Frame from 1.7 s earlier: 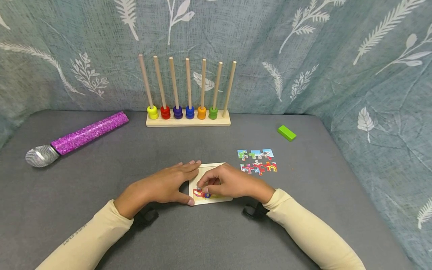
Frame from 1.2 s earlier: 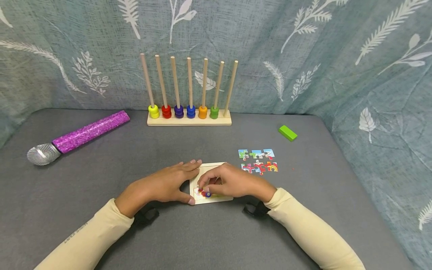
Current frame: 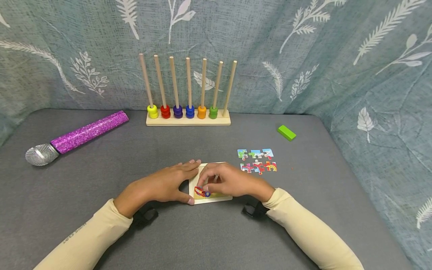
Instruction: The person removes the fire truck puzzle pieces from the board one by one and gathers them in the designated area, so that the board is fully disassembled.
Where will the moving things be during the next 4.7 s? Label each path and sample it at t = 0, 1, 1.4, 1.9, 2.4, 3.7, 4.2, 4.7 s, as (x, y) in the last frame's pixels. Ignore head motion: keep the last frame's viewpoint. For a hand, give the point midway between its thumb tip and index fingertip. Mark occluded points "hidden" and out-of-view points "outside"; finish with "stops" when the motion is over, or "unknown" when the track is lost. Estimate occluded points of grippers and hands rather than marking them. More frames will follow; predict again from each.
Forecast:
red, white and orange corner puzzle piece: (199, 193) (199, 193) (208, 192) (221, 188) (232, 185) (249, 182) stops
right hand: (194, 186) (192, 188) (198, 185) (211, 180) (223, 178) (238, 177) stops

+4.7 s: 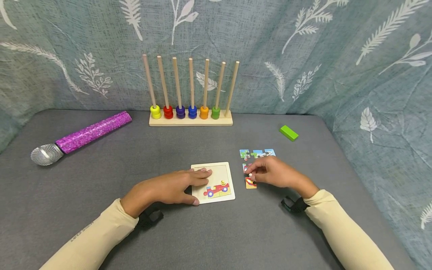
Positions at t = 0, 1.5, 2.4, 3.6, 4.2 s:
right hand: (240, 175) (224, 179) (210, 182) stops

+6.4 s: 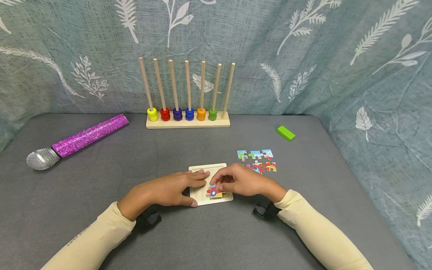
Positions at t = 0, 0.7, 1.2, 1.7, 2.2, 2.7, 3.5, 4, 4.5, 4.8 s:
puzzle piece with red truck body and blue wheel: (215, 192) (223, 190) (235, 186) (245, 184) (254, 183) (258, 182) stops
right hand: (207, 185) (215, 183) (226, 181) (235, 179) (244, 177) (247, 177) (250, 176) (253, 174) (250, 172) (245, 171)

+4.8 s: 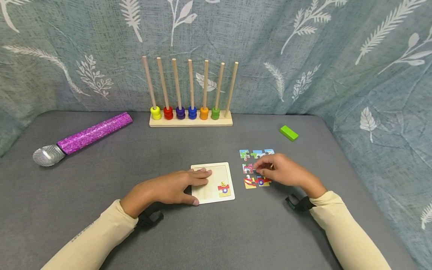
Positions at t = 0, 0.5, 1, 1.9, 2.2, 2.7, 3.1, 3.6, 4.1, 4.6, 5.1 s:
right hand: (248, 170) (239, 172) (230, 175) (221, 181) (219, 180) (217, 180) (217, 181) (216, 180) (214, 183) (216, 188) (219, 182)

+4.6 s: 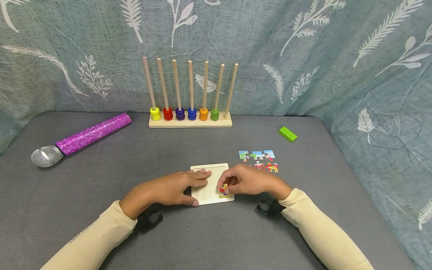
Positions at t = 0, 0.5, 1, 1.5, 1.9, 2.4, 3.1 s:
corner puzzle piece with wheel and yellow hose: (224, 190) (229, 186) (239, 182) (244, 179) (250, 178) (259, 178) (272, 178)
right hand: (216, 189) (219, 183) (228, 180) (233, 177) (238, 175) (248, 174) (259, 173)

